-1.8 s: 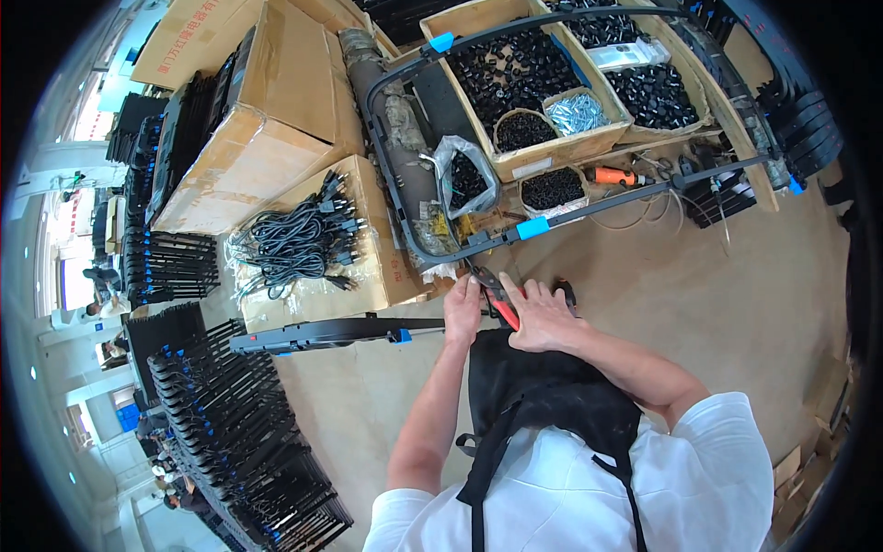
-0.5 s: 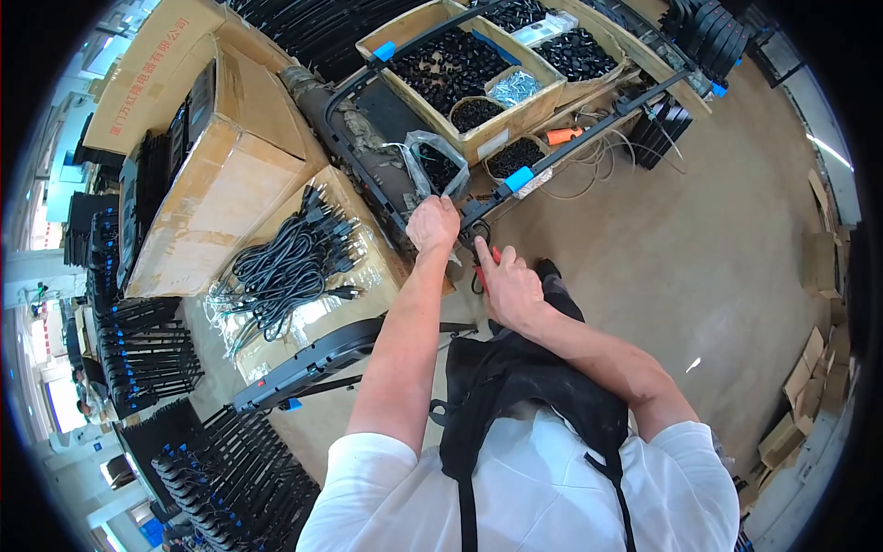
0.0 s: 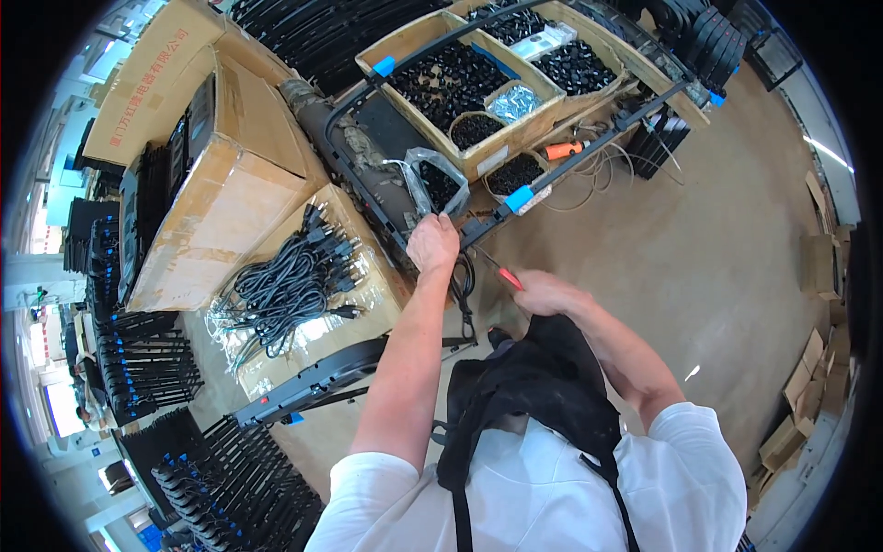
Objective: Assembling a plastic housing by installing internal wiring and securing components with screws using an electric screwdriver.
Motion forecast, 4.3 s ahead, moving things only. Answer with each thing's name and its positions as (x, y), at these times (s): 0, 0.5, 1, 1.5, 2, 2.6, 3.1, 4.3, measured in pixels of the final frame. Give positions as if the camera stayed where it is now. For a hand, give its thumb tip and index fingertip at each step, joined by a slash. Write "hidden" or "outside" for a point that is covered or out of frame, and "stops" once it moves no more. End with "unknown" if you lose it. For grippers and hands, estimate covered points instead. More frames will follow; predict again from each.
red-handled pliers: (505, 273) (499, 209) stops
black vented plastic housing cover: hidden (225, 99) (193, 128) (204, 121) (200, 79) (376, 170) (370, 175) (379, 168)
orange power screwdriver: (564, 149) (564, 149) (564, 149) (564, 149) (564, 149) (564, 149) (564, 149) (650, 157)
left hand: (445, 214)/(439, 227) (452, 212)/(443, 208) (204, 142)/(181, 164) (225, 141)/(183, 162) (247, 77)/(170, 108) (431, 203)/(374, 206) (423, 215)/(365, 213) (517, 195)/(516, 197)
right hand: (521, 300)/(514, 276) (507, 227)/(503, 221) (538, 250)/(537, 252) (598, 210)/(594, 211) (594, 196)/(589, 192) (597, 211)/(593, 205) (559, 169)/(556, 179) (637, 180)/(640, 174)

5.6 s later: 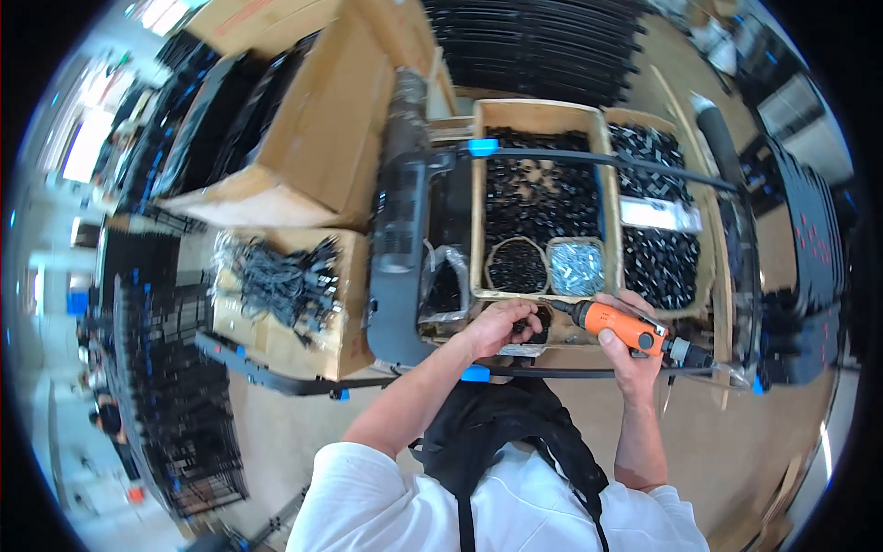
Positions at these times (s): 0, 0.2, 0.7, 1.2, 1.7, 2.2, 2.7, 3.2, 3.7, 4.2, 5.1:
black vented plastic housing cover: (397, 262) (397, 262) (397, 262) (397, 262) (417, 260) (417, 256) (415, 256) (406, 257) stops
orange power screwdriver: (624, 328) (550, 305) (385, 277) (333, 241) (321, 233) (319, 231) (319, 233) (323, 233) (324, 230) (323, 230) (317, 242)
handful of small black screws: (521, 327) (482, 313) (424, 294) (400, 282) hidden hidden hidden hidden hidden hidden hidden
left hand: (526, 305)/(533, 311) (476, 285)/(487, 294) (406, 272)/(416, 271) (385, 267)/(400, 260) (384, 344)/(380, 342) (394, 343)/(384, 331) (394, 342)/(385, 331) (399, 320)/(380, 312) stops
right hand: (601, 335)/(622, 295) (542, 316)/(552, 270) (430, 288)/(434, 245) (384, 251)/(393, 209) (370, 244)/(364, 210) (366, 243)/(360, 211) (367, 245)/(360, 218) (368, 245)/(362, 214) (369, 243)/(365, 215) (368, 243)/(364, 215) (366, 257)/(358, 232)

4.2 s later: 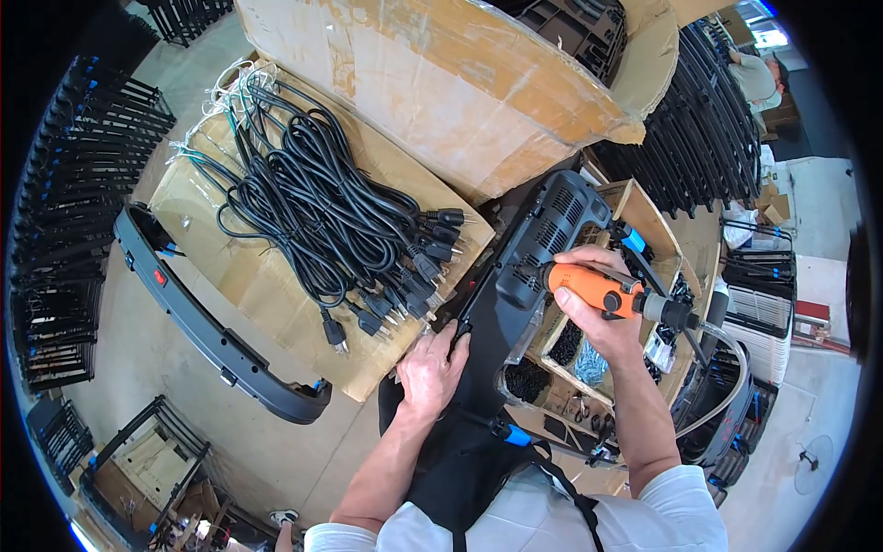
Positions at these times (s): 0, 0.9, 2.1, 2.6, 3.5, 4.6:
black vented plastic housing cover: (516, 283) (514, 286) (505, 303) stops
orange power screwdriver: (599, 291) (577, 299) (631, 388) (583, 485) (556, 493) (553, 476)
handful of small black screws: hidden hidden (442, 406) (475, 458) (477, 451) hidden
left hand: (465, 339)/(453, 325) (462, 346)/(452, 330) (439, 385)/(453, 383) (479, 436)/(490, 445) (481, 427)/(492, 434) (465, 399)/(490, 383)
right hand: (560, 296)/(573, 258) (540, 305)/(551, 268) (599, 389)/(629, 345) (557, 489)/(580, 465) (528, 495)/(548, 473) (528, 477)/(547, 453)

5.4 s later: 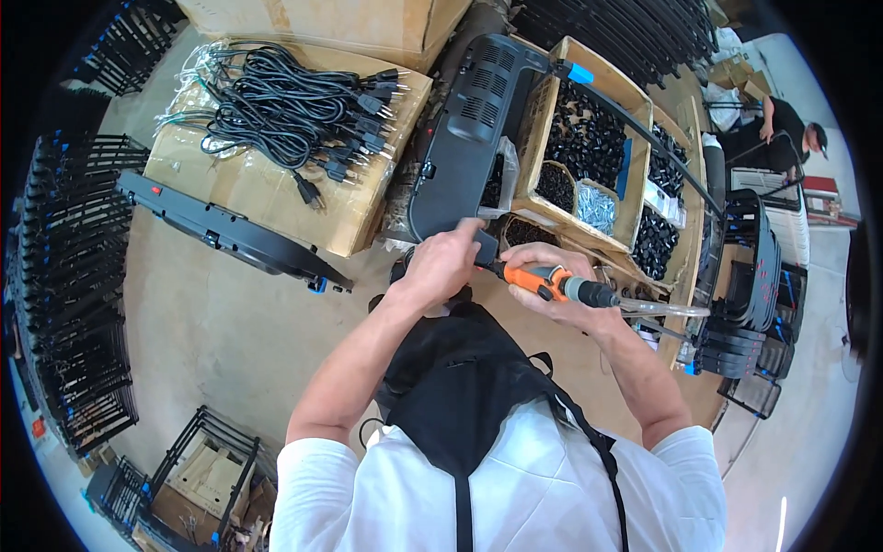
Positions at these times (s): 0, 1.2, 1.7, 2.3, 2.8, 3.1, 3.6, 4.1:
orange power screwdriver: (541, 282) (533, 287) (499, 273) (491, 263) (511, 268) (500, 280) (538, 330) (543, 324)
handful of small black screws: hidden (462, 288) (461, 297) (453, 303) (447, 308) (442, 305) (448, 313) (453, 304)
left hand: (472, 245)/(475, 232) (454, 255)/(469, 261) (454, 269)/(472, 275) (454, 294)/(469, 297) (445, 279)/(459, 280) (439, 274)/(452, 279) (445, 280)/(459, 286) (451, 271)/(467, 280)
right hand: (517, 294)/(513, 268) (506, 299)/(505, 259) (475, 280)/(470, 250) (468, 277)/(460, 241) (484, 279)/(484, 241) (480, 289)/(465, 257) (506, 338)/(513, 302) (510, 329)/(521, 295)

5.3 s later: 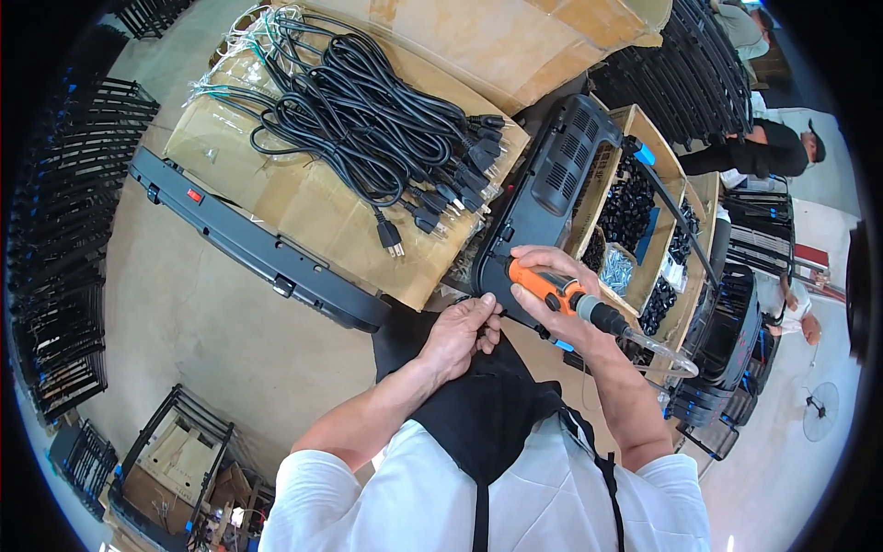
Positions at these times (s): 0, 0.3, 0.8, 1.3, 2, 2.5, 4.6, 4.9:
orange power screwdriver: (549, 288) (589, 292) (681, 261) (698, 156) (667, 138) (688, 146) (670, 127) (654, 119)
handful of small black screws: (484, 330) (486, 303) (584, 244) (614, 224) (601, 202) (606, 175) (580, 149) (576, 147)
left hand: (489, 299)/(500, 313) (486, 272)/(499, 281) (584, 207)/(595, 218) (613, 199)/(622, 209) (605, 176)/(608, 184) (599, 146)/(611, 156) (563, 122)/(579, 124) (557, 118)/(571, 120)
right hand: (517, 290)/(522, 265) (549, 299)/(565, 260) (655, 262)/(670, 228) (681, 148)/(686, 133) (648, 138)/(650, 124) (672, 143)/(671, 123) (649, 130)/(649, 103) (632, 121)/(631, 95)

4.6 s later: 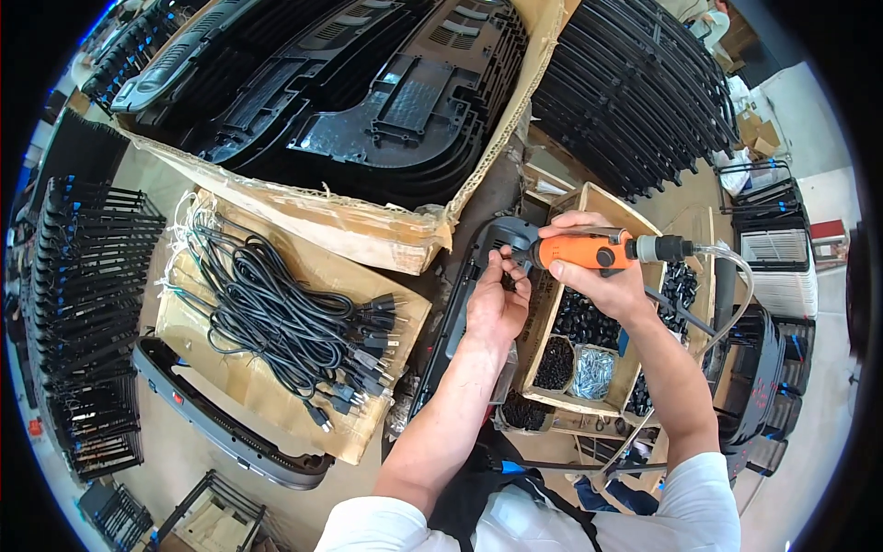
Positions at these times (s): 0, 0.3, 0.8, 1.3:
orange power screwdriver: (588, 250) (565, 246) (524, 231) (554, 242)
handful of small black screws: (508, 280) (503, 279) (523, 352) (515, 411)
left hand: (485, 253)/(503, 251) (478, 250)/(494, 248) (510, 330)/(526, 332) (508, 389)/(524, 393)
right hand: (555, 268)/(558, 223) (532, 263)/(535, 219) (494, 250)/(497, 226) (518, 260)/(528, 217)

